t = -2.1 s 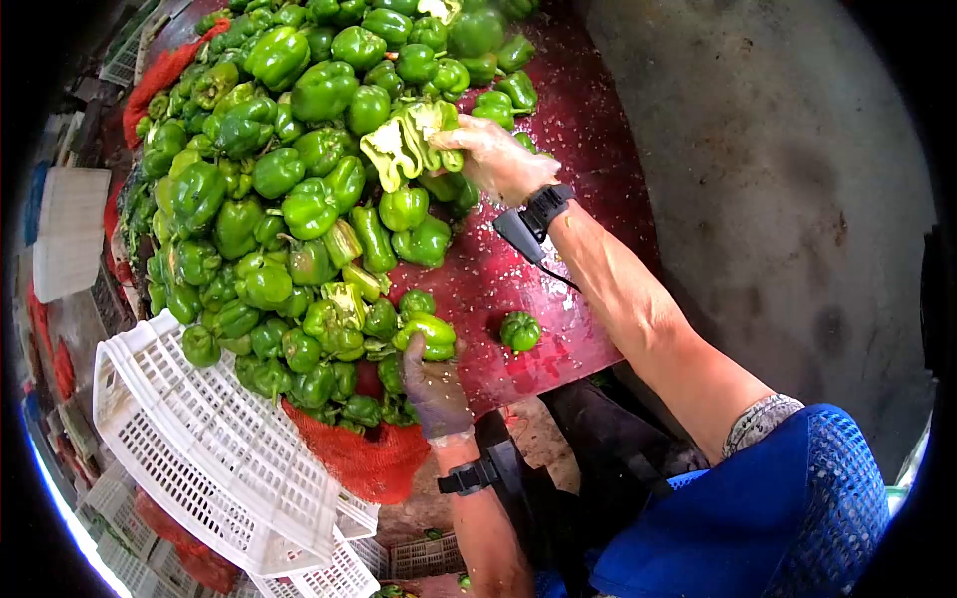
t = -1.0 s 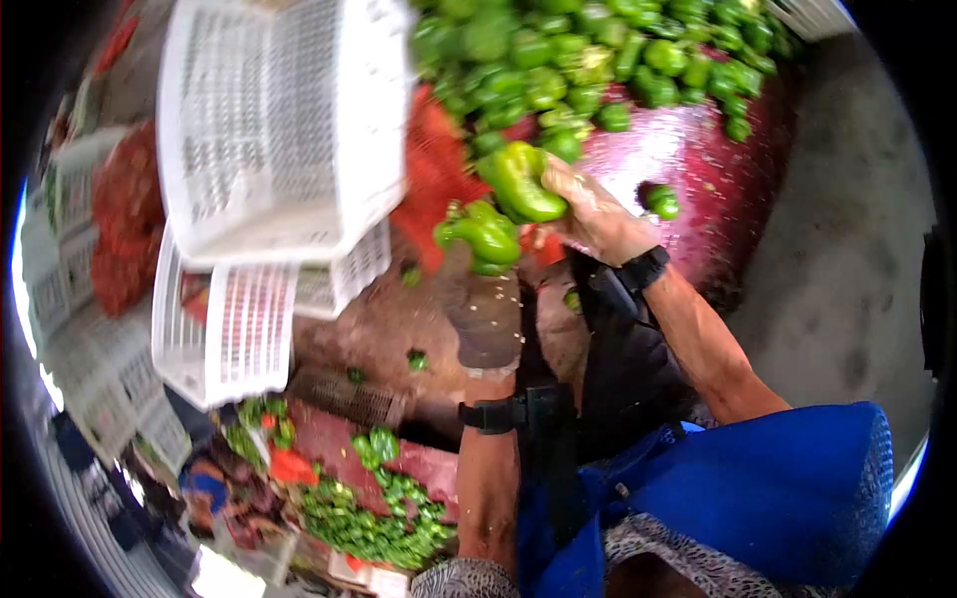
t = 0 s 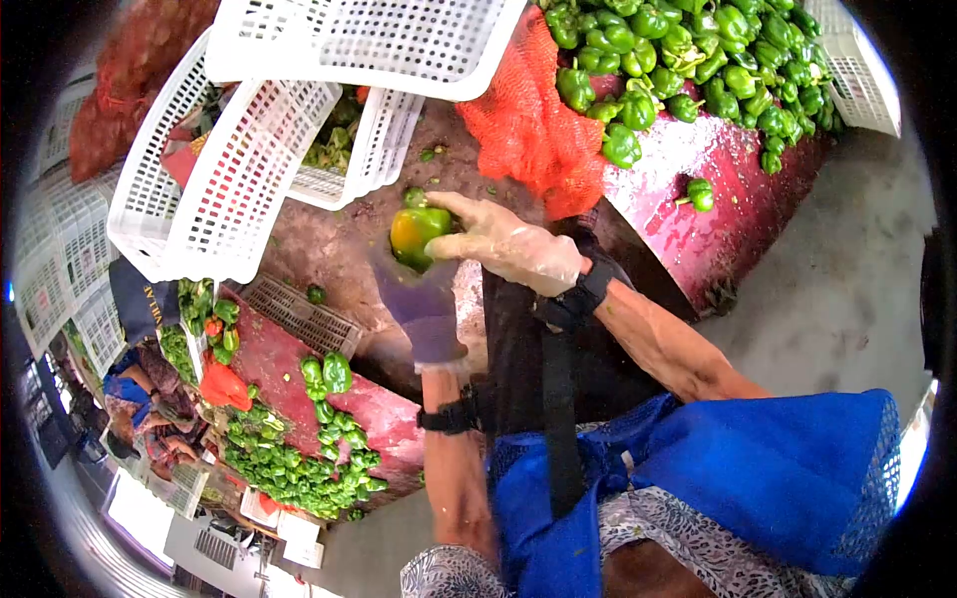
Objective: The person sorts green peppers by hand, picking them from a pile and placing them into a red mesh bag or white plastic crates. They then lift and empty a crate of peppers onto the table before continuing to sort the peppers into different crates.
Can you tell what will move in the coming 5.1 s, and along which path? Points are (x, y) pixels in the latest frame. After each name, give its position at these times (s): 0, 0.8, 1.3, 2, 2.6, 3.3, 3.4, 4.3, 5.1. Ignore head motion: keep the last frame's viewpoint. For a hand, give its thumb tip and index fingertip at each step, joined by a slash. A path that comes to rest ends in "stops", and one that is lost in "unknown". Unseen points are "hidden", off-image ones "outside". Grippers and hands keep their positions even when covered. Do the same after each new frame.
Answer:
small round green pepper: (698, 193) (705, 197) (737, 107) (737, 107) hidden hidden hidden hidden hidden
split-open green pepper: hidden (617, 149) (625, 150) (692, 124) (700, 127) (739, 134) (737, 134) (673, 190) hidden
large dark green pepper: hidden (775, 119) (775, 119) (775, 119) (775, 119) (761, 100) (763, 108) (688, 142) hidden
left hand: (442, 236)/(390, 219) (607, 207)/(599, 211) (622, 125)/(612, 138) (677, 93)/(691, 109) (688, 99)/(689, 98) (706, 98)/(720, 103) (705, 97)/(719, 104) (650, 166)/(647, 151) (335, 335)/(342, 320)
right hand: (430, 252)/(414, 215) (695, 196)/(699, 188) (709, 83)/(712, 80) (715, 111)/(710, 106) (720, 102)/(722, 97) (764, 108)/(767, 92) (779, 111)/(784, 103) (706, 161)/(704, 128) (254, 238)/(263, 237)

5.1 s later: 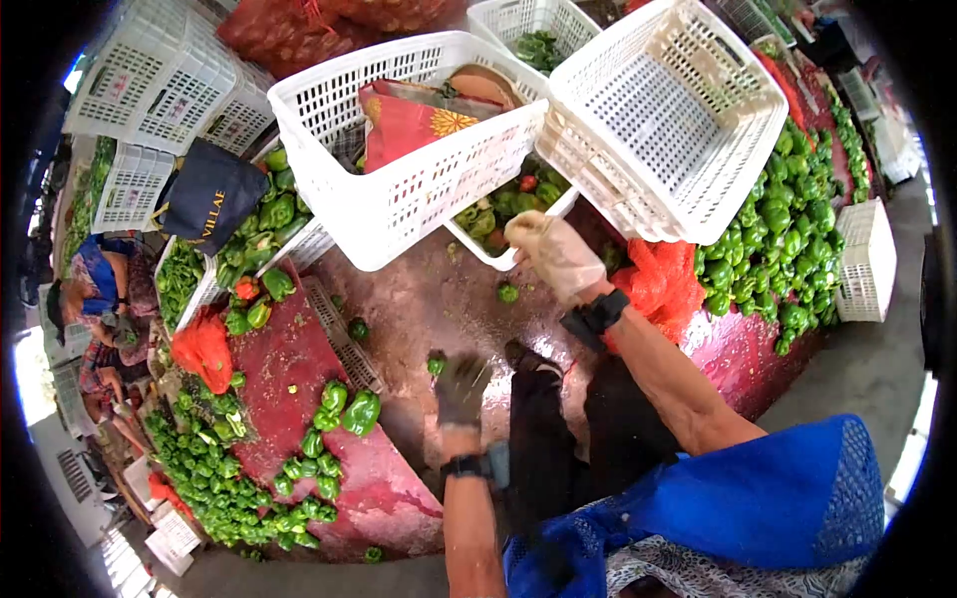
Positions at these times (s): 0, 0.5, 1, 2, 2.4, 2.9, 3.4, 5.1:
empty white plastic crate: (665, 120) (665, 120) (694, 114) (772, 422) (762, 398) (749, 387) (751, 370) (751, 370)
white crate holding a red bag: (407, 142) (407, 142) (407, 142) (407, 142) (407, 142) (407, 142) (407, 142) (535, 143)
left hand: (453, 366)/(461, 357) (417, 455)/(426, 461) (539, 229)/(546, 237) (749, 384)/(728, 360) (730, 378)/(728, 338) (732, 346)/(730, 324) (500, 170)/(503, 147) (357, 137)/(366, 145)
right hand: (508, 232)/(505, 237) (620, 218)/(615, 227) (696, 205)/(696, 212) (701, 479)/(702, 478) (706, 435)/(707, 440) (703, 414)/(700, 422) (687, 405)/(660, 403) (552, 225)/(562, 212)

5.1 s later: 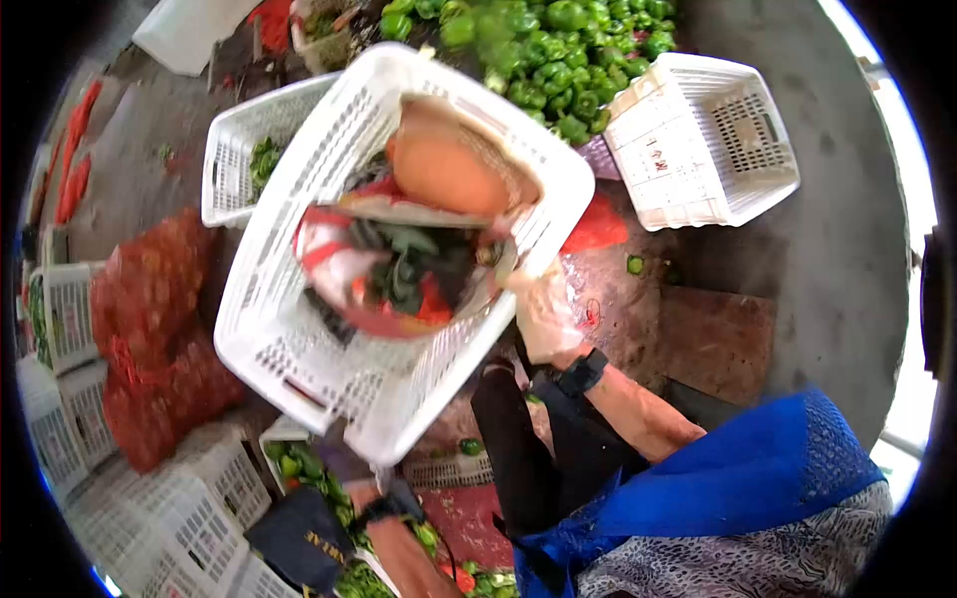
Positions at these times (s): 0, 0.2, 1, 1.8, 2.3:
left hand: (334, 424)/(342, 414) (344, 399)/(339, 391) (403, 463)/(396, 455) (325, 552)/(332, 548) (206, 447)/(206, 441)
right hand: (511, 292)/(500, 271) (506, 258)/(505, 229) (482, 334)/(502, 330) (409, 443)/(417, 416) (344, 405)/(361, 393)

